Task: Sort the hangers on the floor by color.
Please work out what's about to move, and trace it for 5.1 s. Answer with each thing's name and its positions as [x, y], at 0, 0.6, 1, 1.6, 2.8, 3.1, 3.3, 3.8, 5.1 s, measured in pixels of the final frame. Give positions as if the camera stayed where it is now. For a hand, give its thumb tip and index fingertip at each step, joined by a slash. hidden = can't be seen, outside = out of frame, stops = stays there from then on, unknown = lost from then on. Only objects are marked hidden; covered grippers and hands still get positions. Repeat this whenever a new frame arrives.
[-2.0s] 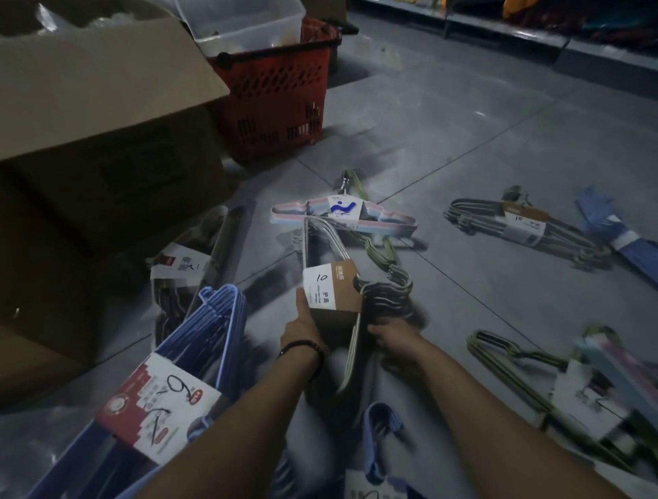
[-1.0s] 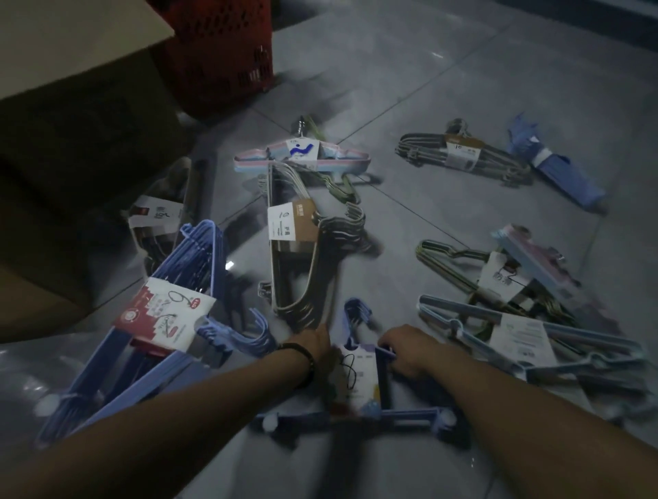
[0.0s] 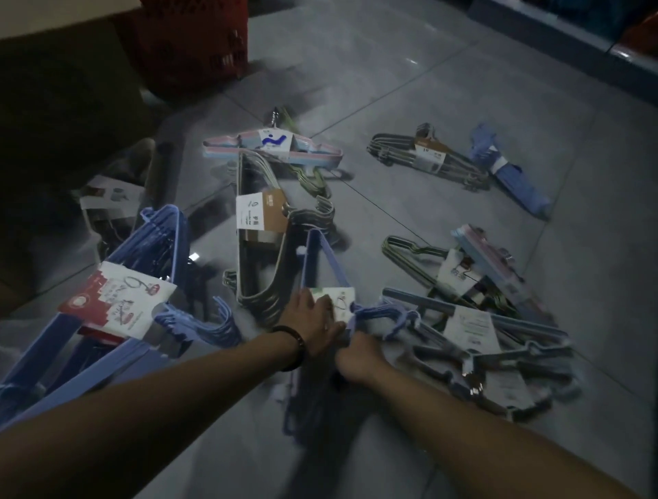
blue hanger bundle with multicolored label: [329, 312] [320, 312] [370, 307] stops
pink, blue and white hanger bundle: [499, 270] [499, 270] [499, 270] [511, 275] [598, 302] [592, 296] [585, 297] [602, 298] hidden
pink, blue and white hanger bundle: [471, 331] [471, 331] [471, 331] [471, 331] [471, 331] [471, 331] [471, 331] [494, 333] outside
left hand: [344, 322]/[325, 304] [376, 355]/[380, 322] [424, 337]/[431, 310] [475, 328]/[462, 299] [483, 324]/[458, 297] [474, 326]/[454, 300] [482, 331]/[454, 307] [510, 328]/[473, 318] outside/[656, 264]
right hand: [341, 359]/[336, 355] [487, 294]/[492, 296] [494, 318]/[498, 310] [496, 291]/[529, 284] [577, 363]/[595, 353] [591, 367]/[584, 355] [586, 363]/[571, 353] [608, 352]/[606, 347] outside

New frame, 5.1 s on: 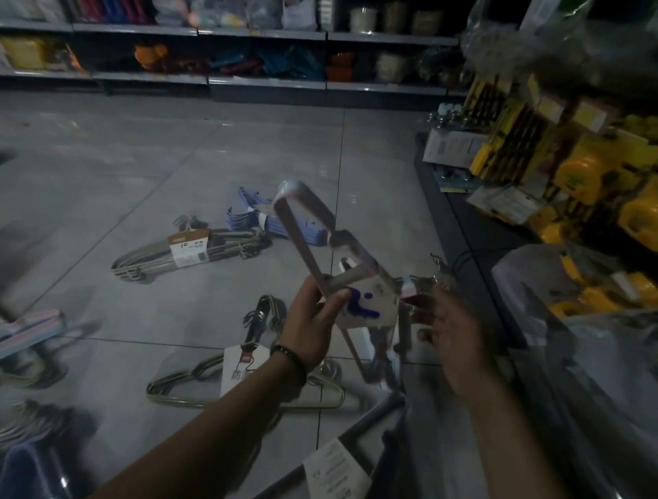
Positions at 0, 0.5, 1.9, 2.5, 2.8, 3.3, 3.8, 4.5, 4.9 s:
pink, blue and white hanger bundle: [363, 301] [392, 288] [370, 306] [370, 306] [370, 306] [370, 306] [370, 306] hidden hidden
pink, blue and white hanger bundle: [335, 471] [335, 471] [333, 475] [313, 471] [292, 430] [302, 386] [397, 307] [377, 300] [382, 299]
left hand: [343, 290]/[344, 286] [380, 294]/[378, 291] [295, 495]/[292, 472] [246, 495]/[257, 489] [219, 468]/[224, 472] [235, 364]/[259, 387] [378, 384]/[371, 351] [369, 351]/[361, 336] [354, 358]/[352, 339]
right hand: [429, 283]/[411, 288] [398, 346]/[397, 349] [357, 450]/[388, 432] [366, 441]/[355, 429] [333, 466]/[313, 397] [336, 410]/[339, 380] [425, 299]/[404, 314] [383, 323]/[384, 311] [378, 328]/[381, 320]

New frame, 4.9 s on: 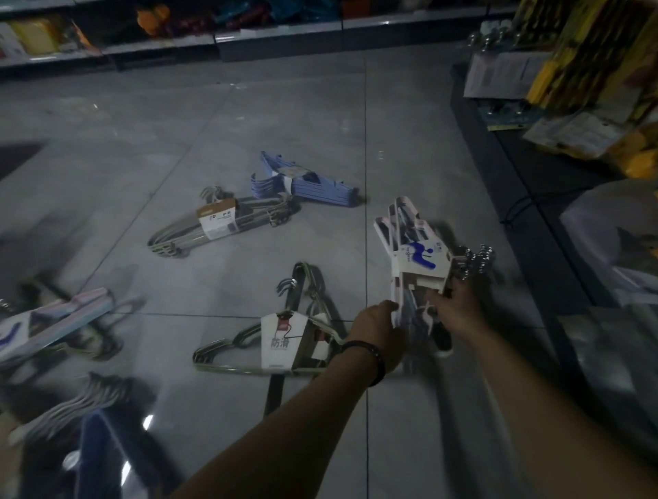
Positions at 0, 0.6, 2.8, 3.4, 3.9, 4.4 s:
pink, blue and white hanger bundle: [423, 259] [441, 282] stops
blue hanger bundle with multicolored label: [294, 178] [294, 178] [294, 177] [306, 35] outside outside
left hand: [401, 325]/[397, 305] outside [248, 128]/[252, 130] [257, 69]/[257, 87] outside/[252, 7] outside
right hand: [424, 291]/[427, 282] outside/[348, 492] [288, 181]/[297, 187] [311, 18]/[321, 34] outside [66, 153]/[142, 229]

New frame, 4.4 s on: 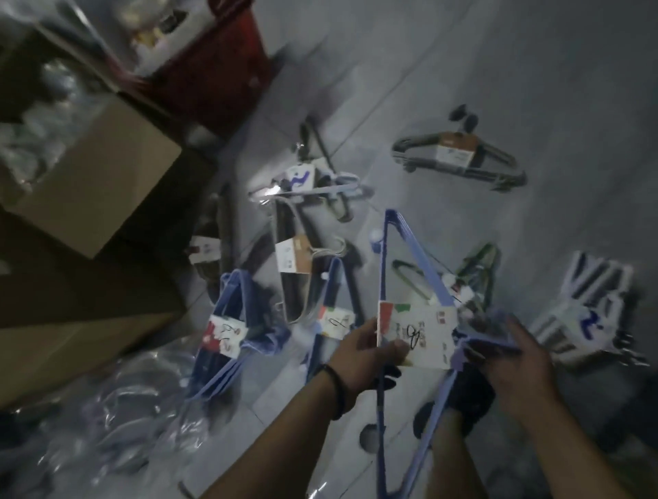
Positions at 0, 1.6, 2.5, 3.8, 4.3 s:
blue hanger bundle with multicolored label: [416, 335] [337, 330] [328, 301] [334, 320] [334, 321]
left hand: [404, 350]/[402, 340] [319, 335]/[314, 325] [291, 309]/[309, 291] [315, 335]/[311, 307] [316, 326]/[310, 322]
right hand: [501, 315]/[485, 317] [379, 329]/[378, 324] [373, 316]/[375, 308] [364, 337]/[363, 323] [364, 340]/[360, 334]

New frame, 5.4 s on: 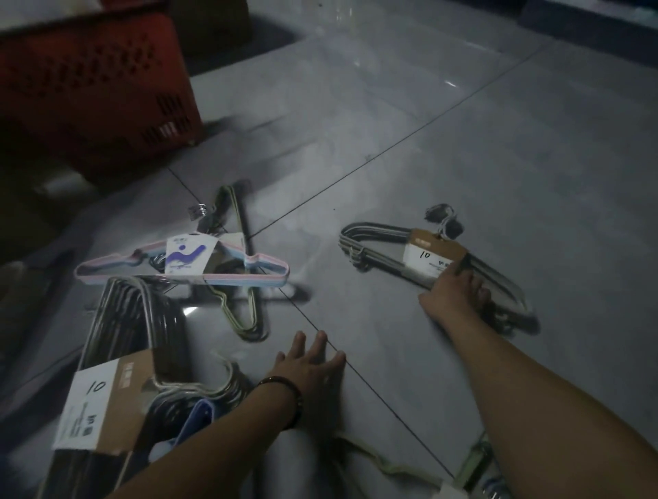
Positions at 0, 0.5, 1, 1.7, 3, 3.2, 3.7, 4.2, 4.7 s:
gray hanger bundle with brown and white label: [433, 257] [398, 264] [127, 188] [39, 230] [4, 322] [28, 327] [90, 387] [62, 374] [63, 391]
pink, blue and white hanger bundle: [189, 256] [189, 256] [189, 256] [189, 256] [189, 256] [189, 256] [189, 256] [184, 258] [208, 262]
left hand: [318, 385]/[342, 350] [324, 372]/[332, 361] [58, 257]/[78, 265] [33, 262]/[70, 266] [34, 281]/[77, 306] [33, 289]/[72, 313] [73, 342]/[62, 355] [139, 332]/[131, 320] [145, 339]/[133, 321]
right hand: [419, 297]/[461, 261] [395, 291]/[410, 247] [149, 208]/[168, 205] [87, 240]/[81, 263] [65, 260]/[50, 292] [136, 244]/[141, 277] [195, 338]/[211, 364] [229, 284]/[234, 273] [249, 311]/[266, 291]

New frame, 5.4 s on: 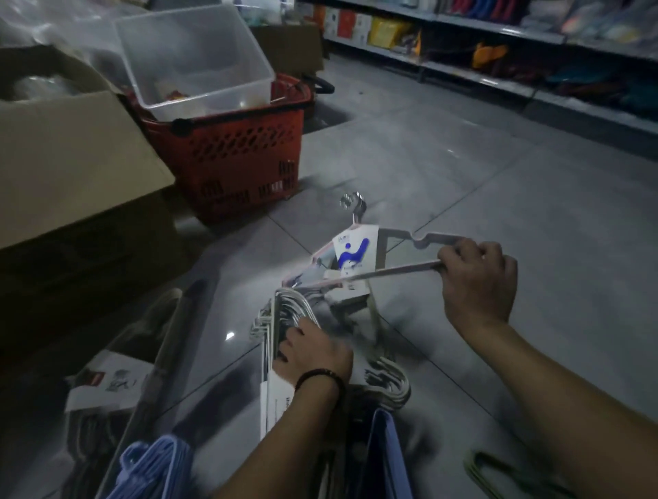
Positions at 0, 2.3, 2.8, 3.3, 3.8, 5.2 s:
pink, blue and white hanger bundle: [355, 252] outside outside outside stops
olive green hanger bundle with white label: [509, 480] [509, 480] [509, 480] [541, 496] [544, 496] outside
left hand: [334, 342]/[308, 327] outside outside outside outside outside
right hand: [442, 262]/[451, 260] outside outside outside outside outside

